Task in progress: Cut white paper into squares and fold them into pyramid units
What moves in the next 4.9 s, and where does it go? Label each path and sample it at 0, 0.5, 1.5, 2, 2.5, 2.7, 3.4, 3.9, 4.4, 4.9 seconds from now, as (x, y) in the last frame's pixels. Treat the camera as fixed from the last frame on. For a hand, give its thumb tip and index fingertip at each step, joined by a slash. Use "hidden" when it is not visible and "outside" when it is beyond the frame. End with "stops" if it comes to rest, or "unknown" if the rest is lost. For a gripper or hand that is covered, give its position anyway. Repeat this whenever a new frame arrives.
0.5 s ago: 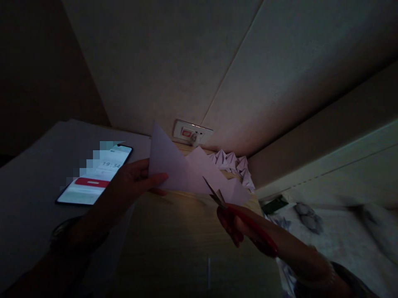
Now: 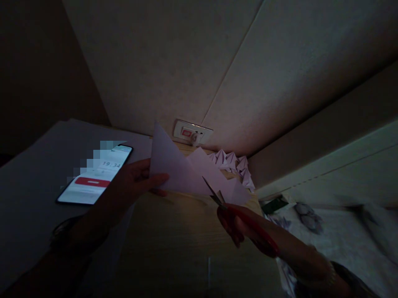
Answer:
red-handled scissors: (233, 216) (233, 217) (231, 219) (230, 221) (233, 226) (235, 229) (234, 227) stops
folded white paper sheet: (175, 168) (174, 168) (175, 168) (173, 167) (176, 170) (177, 172) (184, 178) (184, 179) (188, 182) (188, 182)
left hand: (170, 174)/(171, 167) (172, 174)/(172, 168) (171, 177)/(152, 136) (176, 183)/(181, 174) (176, 186)/(181, 178) (178, 189)/(183, 181) (184, 197)/(190, 189) (185, 196)/(191, 188) (188, 201)/(197, 194) (188, 201)/(197, 194)
right hand: (233, 218)/(233, 236) (232, 218)/(232, 236) (228, 225)/(226, 232) (226, 228)/(226, 237) (229, 236)/(232, 244) (230, 237)/(226, 241) (227, 232)/(229, 246) (226, 230)/(226, 242) (231, 233)/(222, 242) (227, 232)/(222, 243)

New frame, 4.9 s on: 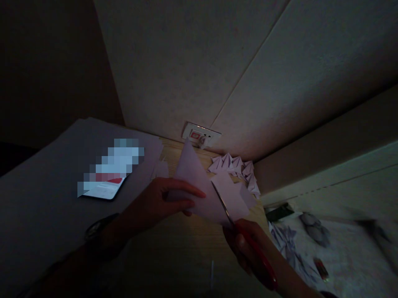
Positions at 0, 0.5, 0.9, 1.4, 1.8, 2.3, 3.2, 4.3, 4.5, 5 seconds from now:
red-handled scissors: (239, 231) (239, 229) (239, 228) (237, 222) (218, 209) (206, 201) hidden (225, 205) stops
folded white paper sheet: (197, 184) (202, 191) (201, 191) (201, 191) (188, 174) (189, 175) (189, 179) (187, 179) (186, 176) (185, 171)
left hand: (196, 203)/(205, 197) (198, 212)/(209, 207) (199, 213)/(209, 206) (199, 209)/(210, 204) (189, 188)/(195, 179) (189, 198)/(193, 166) (172, 168)/(166, 175) (168, 165)/(170, 168) (168, 163)/(167, 167) (167, 165)/(160, 165)
right hand: (235, 237)/(227, 247) (233, 232)/(231, 243) (232, 228)/(232, 247) (234, 224)/(228, 240) (218, 204)/(217, 199) (208, 198)/(208, 191) (206, 173)/(203, 185) (196, 181)/(192, 188) (195, 182)/(191, 190) (194, 183)/(190, 191)

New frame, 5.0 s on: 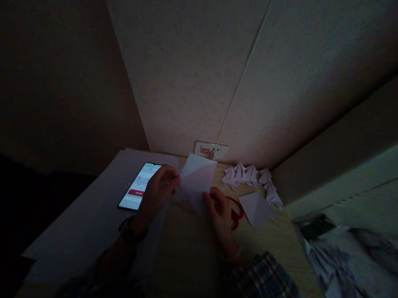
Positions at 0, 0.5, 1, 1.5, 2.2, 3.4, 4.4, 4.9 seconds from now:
folded white paper sheet: (197, 182) (200, 179) (199, 186) (196, 187) (191, 200) (198, 194) (197, 201) (200, 198)
left hand: (181, 178)/(175, 178) (185, 181)/(186, 179) (186, 186)/(188, 174) (187, 184)/(189, 175) (183, 180)/(187, 180) (192, 192)/(189, 177) (193, 191)/(193, 189) (196, 194)/(193, 190)
right hand: (205, 192)/(202, 200) (206, 192)/(199, 194) (204, 192)/(198, 193) (205, 190)/(201, 190) (207, 197)/(198, 191) (209, 187)/(207, 188) (201, 191)/(204, 192) (205, 188)/(208, 189)

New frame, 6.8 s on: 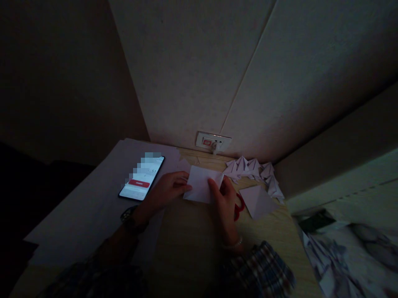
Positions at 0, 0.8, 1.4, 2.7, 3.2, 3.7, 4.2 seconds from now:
folded white paper sheet: (202, 185) (202, 187) (202, 190) (193, 174) (190, 183) (192, 189) (190, 186)
left hand: (194, 188)/(191, 183) (194, 189)/(191, 190) (193, 189)/(189, 191) (186, 175)/(180, 178) (187, 174)/(185, 168) (190, 172)/(182, 184) (185, 170)/(178, 182)
right hand: (210, 180)/(214, 186) (214, 178)/(215, 187) (220, 179)/(219, 191) (205, 182)/(210, 198) (202, 185)/(203, 187) (202, 185)/(211, 198) (205, 183)/(202, 193)

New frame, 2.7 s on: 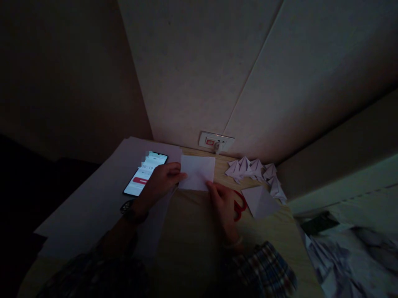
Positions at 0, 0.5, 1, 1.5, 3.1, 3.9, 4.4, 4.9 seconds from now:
red-handled scissors: (239, 205) (239, 205) (239, 205) (239, 205) (239, 205) (224, 189) (209, 183) (204, 188)
folded white paper sheet: (197, 173) (193, 182) (195, 187) (193, 185) (196, 187) (182, 171) stops
left hand: (190, 174)/(184, 176) (190, 172)/(188, 167) (193, 171)/(186, 183) (189, 169)/(182, 181) (200, 180)/(196, 174) (187, 166)/(179, 163) (184, 164)/(177, 162) (183, 164)/(177, 161)
right hand: (208, 181)/(212, 197) (205, 184)/(206, 186) (205, 184)/(213, 197) (208, 182)/(205, 192) (213, 181)/(211, 185) (223, 188)/(225, 187) (203, 184)/(205, 185) (200, 186)/(197, 193)

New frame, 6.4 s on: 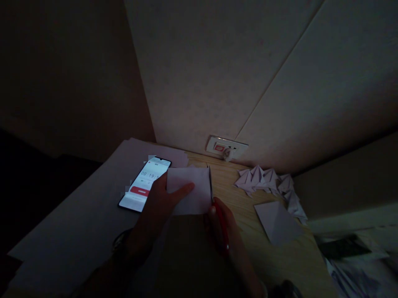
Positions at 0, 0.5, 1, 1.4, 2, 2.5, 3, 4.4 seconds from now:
folded white paper sheet: (190, 190) (188, 189) (189, 189) (190, 190) (190, 190) (189, 190) (192, 196) (181, 180)
left hand: (195, 182)/(185, 180) (194, 180)/(184, 178) (194, 180)/(183, 173) (193, 180)/(184, 175) (195, 181)/(186, 179) (195, 181)/(186, 177) (199, 187)/(190, 177) (185, 173)/(175, 167)

